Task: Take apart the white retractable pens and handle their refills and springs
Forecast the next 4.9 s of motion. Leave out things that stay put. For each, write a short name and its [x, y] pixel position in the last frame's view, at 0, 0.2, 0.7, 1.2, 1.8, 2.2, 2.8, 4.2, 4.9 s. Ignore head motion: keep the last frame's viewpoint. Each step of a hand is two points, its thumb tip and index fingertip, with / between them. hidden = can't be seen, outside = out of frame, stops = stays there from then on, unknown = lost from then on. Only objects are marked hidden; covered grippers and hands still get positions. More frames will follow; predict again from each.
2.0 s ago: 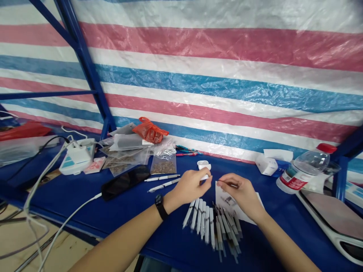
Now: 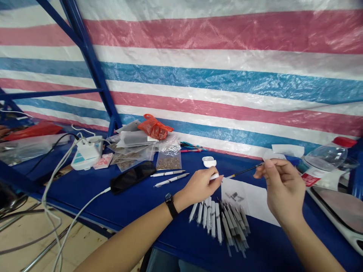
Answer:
white pen barrel: [214, 177] [217, 179] [217, 180] [216, 180] [212, 174] [219, 179] [220, 181] [216, 177] [216, 178]
thin pen refill: [244, 171] [243, 172] [241, 172] [230, 178] [219, 163] [233, 173] [232, 177] [229, 172] [229, 173]
left hand: [221, 177]/[214, 182] [223, 181]/[218, 185] [223, 181]/[217, 186] [224, 180]/[217, 185] [227, 172]/[216, 179] [230, 177]/[220, 192] [229, 179]/[219, 193] [225, 175]/[215, 189] [224, 176]/[215, 190]
right hand: [266, 160]/[263, 165] [262, 163]/[259, 169] [258, 165]/[258, 170] [243, 169]/[241, 173] [223, 178]/[221, 178] [243, 169]/[243, 172] [238, 172]/[238, 174] [225, 207]/[231, 208] [236, 213]/[236, 212]

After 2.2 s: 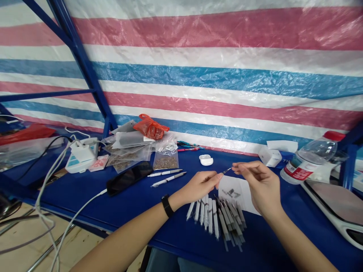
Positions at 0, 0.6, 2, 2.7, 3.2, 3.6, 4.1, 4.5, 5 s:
gray pen grip section: hidden hidden hidden [235, 205] [243, 170] [244, 167] [228, 174] [227, 181] [224, 177]
left hand: [224, 174]/[215, 189] [224, 176]/[215, 191] [219, 172]/[211, 187] [219, 173]/[210, 187] [220, 174]/[211, 187] [221, 175]/[210, 188] [223, 182]/[211, 191] [221, 185]/[222, 186] [217, 181]/[218, 180]
right hand: [237, 165]/[238, 169] [232, 169]/[232, 171] [221, 204]/[227, 204] [232, 209]/[232, 208] [245, 167]/[250, 167] [249, 164]/[254, 164] [228, 175]/[231, 173] [228, 172]/[236, 191] [226, 169]/[235, 188]

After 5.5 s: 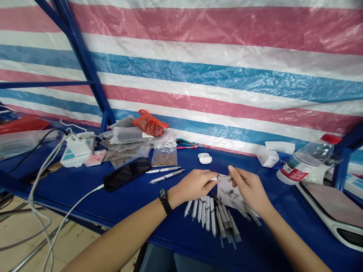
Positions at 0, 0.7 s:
left hand: [217, 181]/[219, 181] [215, 181]/[211, 186]

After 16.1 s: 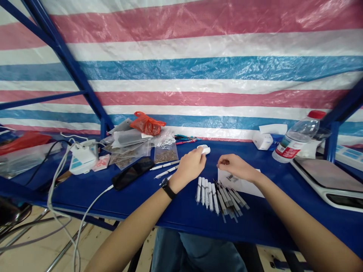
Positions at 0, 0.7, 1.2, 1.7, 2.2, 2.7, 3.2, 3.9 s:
white pen barrel: [203, 152] [210, 161] [208, 160] [203, 156] stops
left hand: [201, 156]/[202, 158] [211, 163]/[213, 165] [208, 162]/[210, 163] [204, 158]/[206, 159] [205, 158]/[206, 158] [205, 159]/[207, 161] stops
right hand: [217, 167]/[219, 170] [215, 157]/[217, 160] [214, 154]/[217, 160] [208, 178]/[216, 181] [213, 182]/[216, 184] [213, 181]/[215, 184] [212, 181]/[215, 183] [225, 196]/[233, 187]

